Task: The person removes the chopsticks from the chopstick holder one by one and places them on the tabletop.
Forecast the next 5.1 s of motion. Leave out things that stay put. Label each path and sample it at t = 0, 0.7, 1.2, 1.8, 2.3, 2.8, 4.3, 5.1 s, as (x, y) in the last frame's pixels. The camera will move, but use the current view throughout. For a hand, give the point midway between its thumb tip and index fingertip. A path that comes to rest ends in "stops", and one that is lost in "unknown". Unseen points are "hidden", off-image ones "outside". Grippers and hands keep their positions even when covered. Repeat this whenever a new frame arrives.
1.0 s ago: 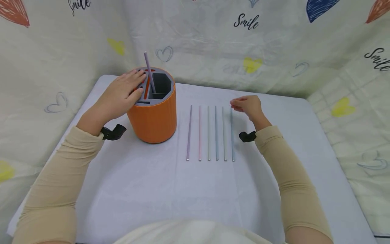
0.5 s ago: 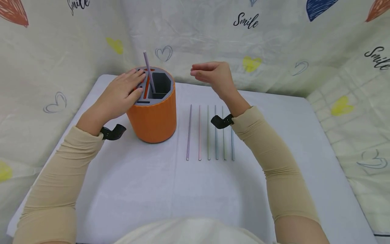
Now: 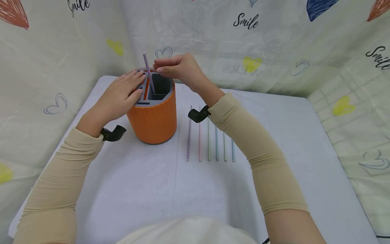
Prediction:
pink chopstick: (149, 71) (150, 72) (164, 44) (229, 50) (245, 104) (244, 130) (241, 135) (241, 135)
right hand: (162, 65) (155, 68) (172, 29) (250, 11) (252, 83) (249, 109) (208, 81) (152, 73)

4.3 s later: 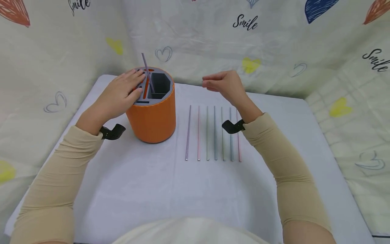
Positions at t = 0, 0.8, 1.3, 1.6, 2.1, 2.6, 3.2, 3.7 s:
purple chopstick: (148, 73) (148, 72) (163, 49) (202, 42) (237, 76) (248, 108) (251, 129) hidden
right hand: (208, 81) (152, 72) (169, 38) (223, 11) (247, 51) (254, 90) (254, 109) unknown

